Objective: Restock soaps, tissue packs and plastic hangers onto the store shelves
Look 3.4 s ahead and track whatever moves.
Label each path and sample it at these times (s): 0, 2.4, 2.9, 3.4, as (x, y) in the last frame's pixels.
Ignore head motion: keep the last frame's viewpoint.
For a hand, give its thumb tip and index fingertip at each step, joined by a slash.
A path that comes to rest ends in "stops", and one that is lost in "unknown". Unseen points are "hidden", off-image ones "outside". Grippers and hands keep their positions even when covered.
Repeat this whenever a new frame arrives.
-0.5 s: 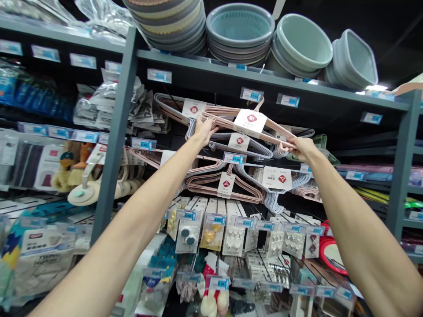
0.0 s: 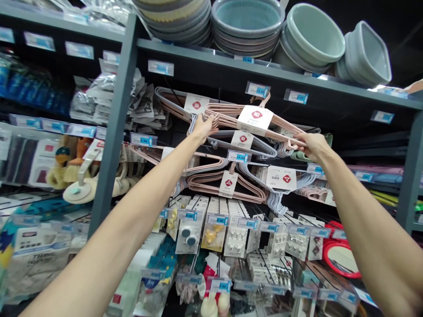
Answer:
pink plastic hanger bundle: (254, 121) (247, 121) (248, 129) (249, 137)

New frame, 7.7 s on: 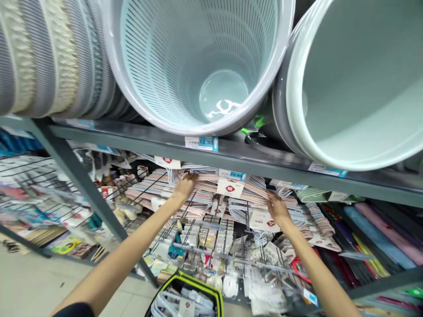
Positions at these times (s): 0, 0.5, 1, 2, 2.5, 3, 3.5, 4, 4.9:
pale blue plastic hanger bundle: (183, 308) (183, 308) (183, 308) (183, 308) (183, 308) (183, 308) (187, 305) (191, 307) outside
left hand: (192, 182)/(197, 177) (200, 176)/(204, 171) (200, 177)/(207, 170) (203, 200)/(209, 199) unknown
right hand: (268, 200)/(264, 191) (260, 194)/(257, 181) unknown

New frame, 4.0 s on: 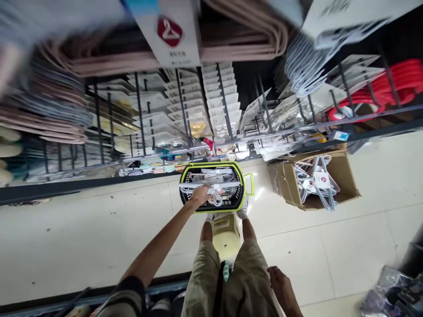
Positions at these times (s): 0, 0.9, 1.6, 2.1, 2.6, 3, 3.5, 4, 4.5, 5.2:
right hand: (270, 266)/(268, 274) outside unknown

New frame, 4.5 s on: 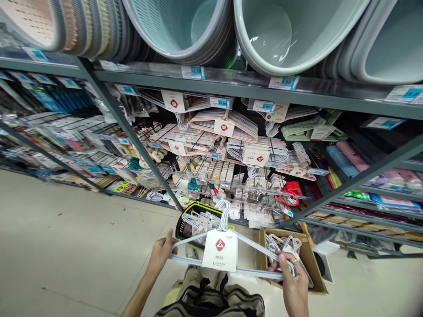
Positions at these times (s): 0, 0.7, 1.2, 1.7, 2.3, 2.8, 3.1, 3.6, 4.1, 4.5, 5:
pale blue plastic hanger bundle: (220, 250) (235, 264) (224, 235) (228, 248) (235, 248) (229, 240) (234, 250) (232, 248) (218, 236) (225, 249) (230, 259)
right hand: (279, 256)/(276, 255) outside/(174, 315) (245, 249)/(243, 241) (232, 262)/(230, 255) (238, 262)/(237, 253) (255, 252)/(245, 243) (272, 248)/(262, 238) (261, 243)/(256, 238) (267, 252)/(263, 243) (271, 249)/(265, 255) (275, 249)/(280, 272)

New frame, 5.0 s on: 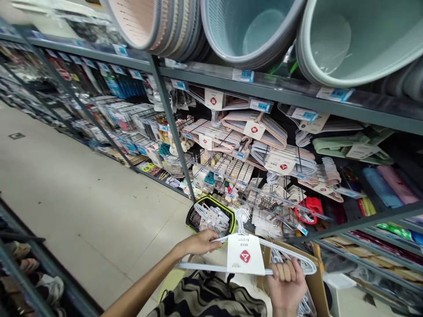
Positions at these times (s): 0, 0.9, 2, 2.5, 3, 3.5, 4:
pale blue plastic hanger bundle: (245, 254) (220, 243) hidden (204, 193) (199, 195) (227, 187) (239, 174)
left hand: (226, 247)/(215, 249) (198, 234)/(193, 239) unknown
right hand: (292, 257)/(294, 281) (261, 244)/(262, 265) unknown

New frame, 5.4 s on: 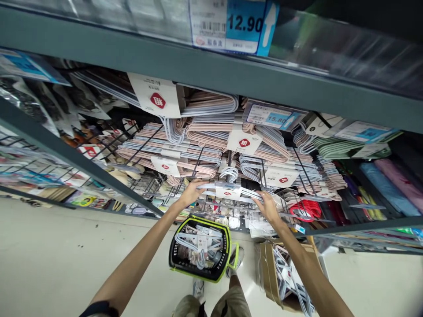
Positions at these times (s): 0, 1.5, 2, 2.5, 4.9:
pale blue plastic hanger bundle: (228, 191) (227, 183) (226, 180) (225, 174) hidden
right hand: (253, 198)/(253, 193) (249, 189)/(248, 182) (249, 180)/(246, 178) (239, 195)/(241, 184) (203, 246)/(206, 242)

